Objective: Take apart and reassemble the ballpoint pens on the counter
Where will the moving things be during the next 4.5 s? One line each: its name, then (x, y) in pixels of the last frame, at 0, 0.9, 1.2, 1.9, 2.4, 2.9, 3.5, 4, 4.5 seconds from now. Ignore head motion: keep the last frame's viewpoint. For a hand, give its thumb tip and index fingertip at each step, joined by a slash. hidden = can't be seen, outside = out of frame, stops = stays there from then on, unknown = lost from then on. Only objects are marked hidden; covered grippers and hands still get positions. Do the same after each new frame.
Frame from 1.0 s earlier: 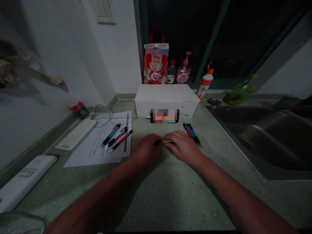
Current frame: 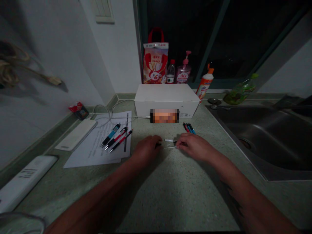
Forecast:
black pen grip section: (158, 144) (162, 145) (165, 142) (169, 141) (169, 142) (171, 143) (171, 156) (170, 148) (171, 142)
left hand: (158, 146)/(161, 143) (164, 147)/(167, 144) (161, 144)/(165, 142) (161, 143)/(164, 142) (162, 143)/(165, 143) (159, 140)/(162, 141) (154, 145)/(156, 146) (159, 144)/(162, 145) (163, 145)/(164, 144)
right hand: (179, 146)/(177, 148) (167, 148)/(166, 147) (169, 142)/(168, 145) (168, 144)/(167, 142) (168, 143)/(165, 142) (169, 146)/(167, 145) (167, 160)/(165, 156) (168, 151)/(168, 150) (168, 144)/(168, 144)

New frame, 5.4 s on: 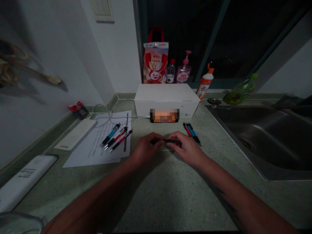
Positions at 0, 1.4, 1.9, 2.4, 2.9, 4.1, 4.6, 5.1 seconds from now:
black pen grip section: (170, 141) (172, 157) stops
left hand: (162, 142)/(164, 141) (164, 156)/(166, 158) (162, 146)/(163, 148) (155, 147)/(156, 150) (160, 149)/(161, 152) (160, 142)/(162, 144) (158, 142)/(161, 142) (159, 146)/(160, 147)
right hand: (168, 143)/(167, 141) (171, 143)/(173, 146) (175, 149)/(174, 151) (176, 149)/(175, 151) (173, 150)/(173, 152) (172, 144)/(171, 144) stops

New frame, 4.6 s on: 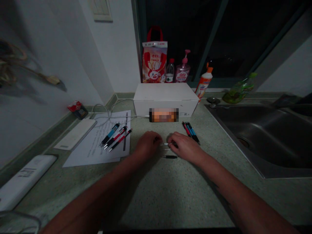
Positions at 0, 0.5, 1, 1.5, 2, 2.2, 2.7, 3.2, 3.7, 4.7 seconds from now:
white pen barrel: (167, 144) (168, 144) (168, 144) (168, 143) (170, 140) (170, 140) (173, 137) (168, 143) (169, 138) (169, 141)
black pen grip section: (171, 157) (171, 157) (171, 157) (171, 157) (171, 157) (171, 157) (171, 157) (171, 157) (171, 156) (160, 140)
thin pen refill: (168, 149) (168, 149) (168, 149) (168, 149) (169, 149) (171, 152) (160, 135) (163, 142) (163, 137) hidden
left hand: (157, 141)/(160, 141) (158, 145)/(159, 146) (159, 143)/(161, 145) (161, 142)/(163, 143) (162, 149)/(162, 148) (161, 149)/(161, 151) (149, 135)/(153, 136) (159, 143)/(162, 142) (168, 155)/(167, 154) (158, 142)/(161, 141)
right hand: (170, 144)/(169, 145) (171, 145)/(169, 145) (170, 145)/(167, 145) (168, 144)/(165, 143) (169, 141)/(169, 141) (171, 141)/(170, 141) (175, 138)/(172, 138) (170, 143)/(165, 142) (172, 139)/(167, 137) (169, 142)/(167, 141)

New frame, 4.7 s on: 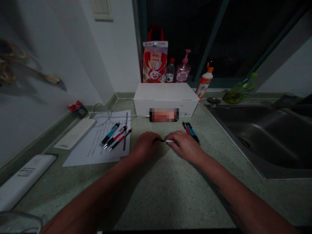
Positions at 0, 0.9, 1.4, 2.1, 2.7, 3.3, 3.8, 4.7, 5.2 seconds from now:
white pen barrel: (169, 141) (168, 140) (168, 139) (169, 138) (168, 139) (168, 141) (173, 137) (174, 137) (177, 128)
black pen grip section: (160, 140) (163, 140) (163, 138) (163, 137) (164, 138) (164, 139) (169, 149) (170, 150) (177, 142)
left hand: (158, 142)/(162, 141) (160, 139)/(161, 139) (158, 138)/(159, 138) (157, 137)/(158, 137) (158, 138)/(159, 138) (158, 139)/(161, 139) (168, 156)/(168, 154) (169, 156)/(168, 155) (167, 151)/(167, 148)
right hand: (169, 142)/(167, 141) (168, 140)/(165, 141) (168, 139)/(165, 141) (169, 139)/(165, 140) (168, 139)/(165, 140) (167, 139)/(167, 144) (175, 128)/(178, 126) (175, 128)/(177, 127) (175, 129)/(173, 127)

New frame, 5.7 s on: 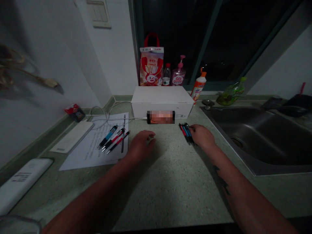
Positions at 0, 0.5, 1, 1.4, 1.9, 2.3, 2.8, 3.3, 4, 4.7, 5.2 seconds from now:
red pen barrel: (120, 140) (122, 138) (124, 136) (126, 134) (163, 143) (164, 141) (166, 139) (166, 139) (166, 140) (174, 131) (163, 139)
black pen grip section: (111, 149) hidden hidden hidden hidden (158, 141) (159, 139) (158, 140) (158, 141) (149, 138) (158, 151)
thin pen refill: hidden hidden hidden hidden hidden hidden hidden hidden hidden (159, 135) (166, 149)
left hand: (152, 139)/(154, 136) (124, 126)/(125, 125) (123, 135)/(124, 135) (120, 136)/(121, 136) (156, 145)/(160, 144) (155, 141)/(158, 141) (155, 141)/(156, 140) (157, 140)/(156, 141) (158, 143)/(158, 143) (152, 138)/(154, 139) (160, 147)/(159, 141)
right hand: (190, 129)/(190, 128) (191, 130)/(190, 130) (192, 129)/(192, 129) (189, 129)/(189, 129) (162, 147)/(160, 144) (166, 143)/(163, 145) (167, 141)/(164, 141) (167, 141)/(163, 141) (166, 142)/(163, 142) (175, 132)/(172, 131) (166, 140)/(162, 139)

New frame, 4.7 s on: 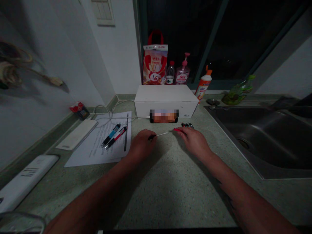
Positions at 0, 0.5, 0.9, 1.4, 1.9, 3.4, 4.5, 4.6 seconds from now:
red pen barrel: (178, 131) (166, 138) (167, 137) (165, 138) (165, 140) stops
black pen grip section: (152, 137) (161, 150) (160, 150) (160, 150) (160, 150) (155, 144) (165, 139) (165, 139)
thin pen refill: (162, 134) (169, 149) (169, 148) (169, 148) (169, 148) (167, 146) stops
left hand: (155, 138)/(157, 138) (163, 146)/(162, 140) (159, 143)/(161, 143) (159, 144)/(160, 145) (159, 145)/(159, 146) (156, 143)/(157, 144) (160, 141)/(162, 140) (160, 141)/(162, 140)
right hand: (178, 132)/(175, 131) (169, 140)/(165, 138) (168, 139)/(165, 137) (169, 140)/(168, 138) (167, 141)/(165, 140) (175, 143)/(173, 145) (170, 137)/(169, 142) (171, 136)/(169, 142)

